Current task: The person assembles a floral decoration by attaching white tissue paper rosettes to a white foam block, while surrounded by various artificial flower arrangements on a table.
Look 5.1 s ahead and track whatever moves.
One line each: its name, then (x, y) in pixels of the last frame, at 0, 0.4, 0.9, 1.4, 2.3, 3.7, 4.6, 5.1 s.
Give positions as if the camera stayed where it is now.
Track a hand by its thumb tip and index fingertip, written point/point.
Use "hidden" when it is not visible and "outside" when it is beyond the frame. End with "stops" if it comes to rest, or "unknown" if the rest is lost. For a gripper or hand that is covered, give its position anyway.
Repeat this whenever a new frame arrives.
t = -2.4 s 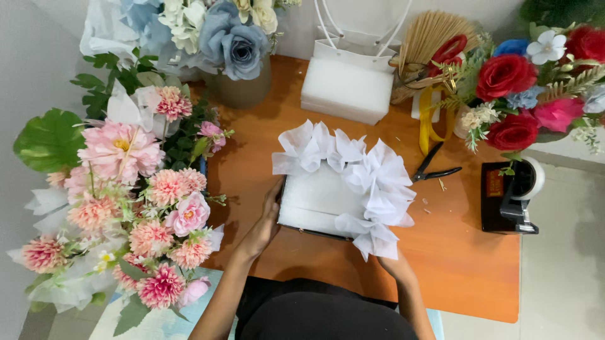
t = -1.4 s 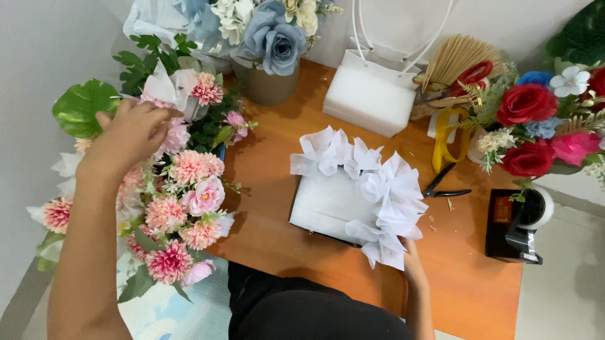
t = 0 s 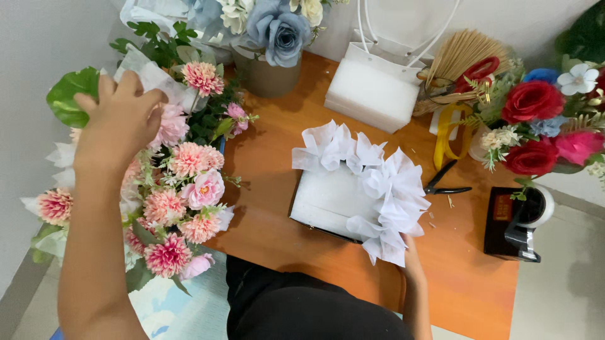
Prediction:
white foam block in black box with tissue rosettes: (331, 200) (332, 198) (331, 197) (330, 197) (333, 197) (368, 196) stops
white tissue rosette on skewer: (156, 80) (185, 96) (180, 93) (156, 50) (196, 187) (395, 244) (393, 239) (396, 237)
left hand: (156, 111)/(157, 109) (175, 84)/(174, 83) (168, 89)/(168, 91) (148, 61)/(143, 56) (183, 188)/(175, 196) (388, 248)/(389, 240) (406, 254)/(422, 242) (402, 266)/(448, 254)
right hand: (386, 239)/(383, 229) (386, 239)/(383, 228) (386, 239)/(382, 228) (387, 237)/(383, 226) (406, 234)/(407, 221) (422, 259)/(418, 246) (416, 244)/(416, 243) (413, 237)/(423, 247)

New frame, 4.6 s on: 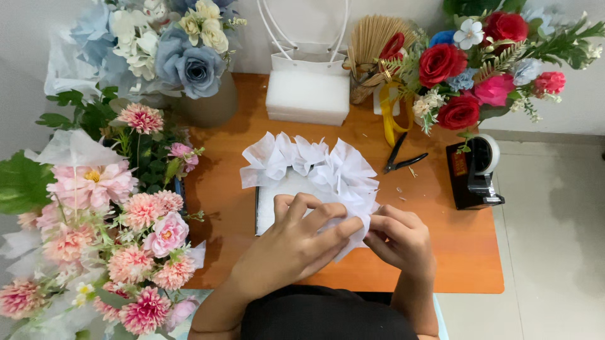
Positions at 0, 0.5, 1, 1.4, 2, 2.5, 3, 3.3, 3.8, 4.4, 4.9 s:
white foam block in black box with tissue rosettes: (291, 193) (291, 193) (291, 193) (291, 193) (291, 193) (296, 199) (292, 201) (287, 181) (287, 177) stops
white tissue rosette on skewer: (345, 227) (349, 223) (342, 230) (342, 214) (341, 215) (428, 219) (458, 257) (458, 274) (403, 277) (379, 259) (363, 262)
left hand: (347, 238)/(356, 223) (353, 250)/(377, 227) (335, 251)/(348, 234) (338, 242)/(351, 240) (344, 263)/(362, 254) (297, 235)/(305, 217) (312, 249)/(318, 226) (309, 216)/(316, 201) (326, 217)/(339, 184) (321, 217)/(334, 182) (316, 216)/(323, 187)
right hand: (363, 226)/(364, 224) (363, 219)/(374, 225) (355, 222)/(351, 221) (359, 229)/(361, 228) (370, 223)/(364, 223) (412, 229)/(426, 223) (413, 250)/(418, 247) (412, 259)/(417, 257) (369, 248)/(376, 253) (356, 236)/(364, 237) (353, 235)/(356, 230)

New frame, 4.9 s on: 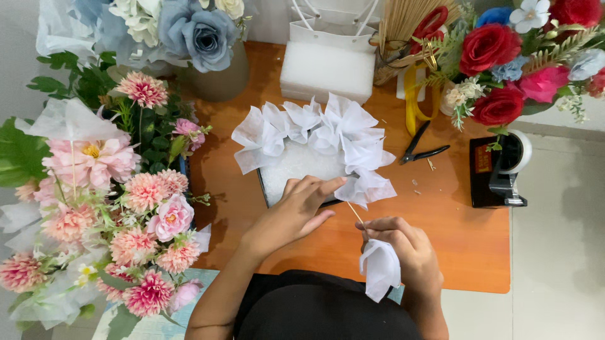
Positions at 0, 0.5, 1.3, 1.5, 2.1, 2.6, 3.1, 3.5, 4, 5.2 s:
white tissue rosette on skewer: (380, 267) (379, 270) (384, 265) (383, 267) (374, 254) (368, 240) (343, 222) (360, 222) (349, 222) (342, 220)
left hand: (331, 213)/(342, 184) (321, 212)/(338, 190) (322, 213)/(331, 188) (324, 213)/(331, 187) (324, 213)/(326, 198) (324, 208)/(326, 197) (324, 212)/(331, 203) (325, 209)/(326, 203) stops
right hand: (370, 238)/(375, 232) (380, 236)/(367, 241) (375, 234)/(376, 229) (371, 235)/(377, 230) (363, 222)/(370, 229) (356, 213)/(358, 211) (350, 209)/(350, 205) (358, 206)/(347, 202) (351, 199)/(344, 200) (366, 207)/(353, 194)

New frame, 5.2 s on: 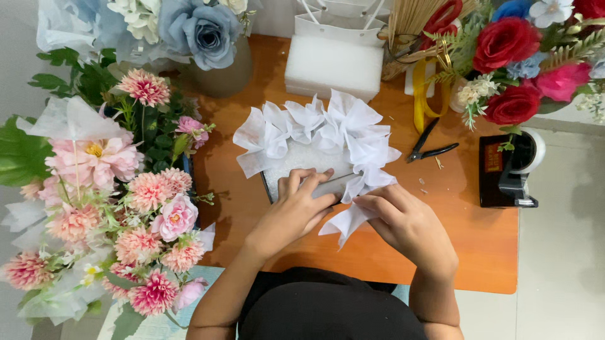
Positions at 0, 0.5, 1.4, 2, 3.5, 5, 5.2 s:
white tissue rosette on skewer: (348, 223) (348, 221) (354, 224) (350, 215) (347, 205) (358, 217) (358, 217)
left hand: (332, 211)/(329, 206) (329, 212)/(331, 204) (328, 214)/(336, 205) (327, 215)/(329, 207) (320, 208)/(331, 201) (285, 212)/(277, 183) (271, 200)/(253, 171)
right hand: (372, 210)/(359, 197) (368, 198)/(364, 201) (376, 193)/(367, 202) (368, 188)/(362, 195) (379, 201)/(387, 183) (401, 189)/(415, 158) (379, 197)/(380, 175)

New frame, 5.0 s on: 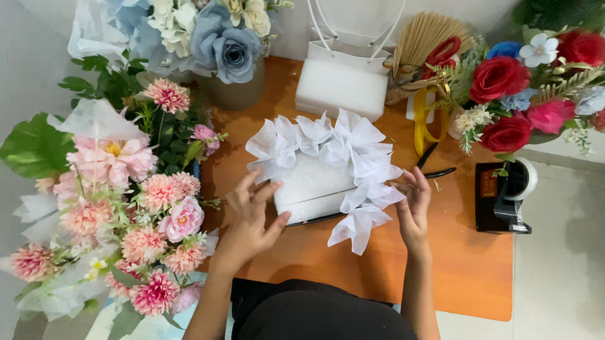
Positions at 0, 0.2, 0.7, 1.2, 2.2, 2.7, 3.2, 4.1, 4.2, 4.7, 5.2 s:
white tissue rosette on skewer: (37, 207) (37, 207) (37, 207) (37, 207) (2, 216) (358, 253) (368, 229) (385, 230) (383, 226) (372, 224) (358, 229)
left hand: (292, 217)/(286, 188) (279, 205)/(263, 177) (207, 284)/(209, 246) unknown
right hand: (403, 204)/(417, 176) (381, 212)/(382, 191) (389, 215)/(391, 196) (389, 220)/(390, 201) (394, 219)/(396, 201) (358, 252)/(363, 226) (384, 227)/(380, 228) (382, 223)/(387, 223) (378, 227)/(393, 224) (382, 230)/(394, 236) (393, 220)/(377, 221)

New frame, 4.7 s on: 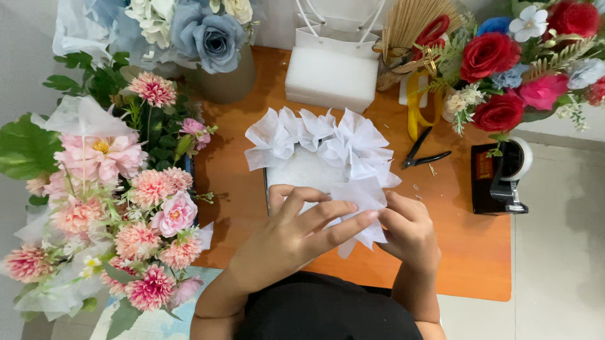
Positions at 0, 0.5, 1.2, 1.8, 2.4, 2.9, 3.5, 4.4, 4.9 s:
white foam block in black box with tissue rosettes: (305, 176) (305, 176) (305, 176) (305, 176) (306, 179) (314, 168) (308, 162) stops
white tissue rosette on skewer: (350, 226) (350, 226) (350, 226) (350, 226) (350, 226) (350, 226) (371, 191) stops
white tissue rosette on skewer: (357, 208) (344, 214) (350, 210) (357, 204) (440, 216) (493, 273) (399, 282) (355, 252) (350, 252)
left hand: (347, 227)/(371, 216) (329, 209)/(358, 198) (338, 225)/(361, 205) (344, 233)/(378, 227) (305, 228)/(309, 202) (328, 206)/(337, 194) (360, 191)/(365, 180) stops
right hand: (370, 215)/(383, 221) (381, 204)/(365, 206) (376, 209)/(369, 209) (372, 216)/(373, 211) (437, 214)/(433, 215) (506, 276)/(452, 243) (374, 259)/(382, 256) (359, 229)/(349, 220) (354, 226)/(343, 219)

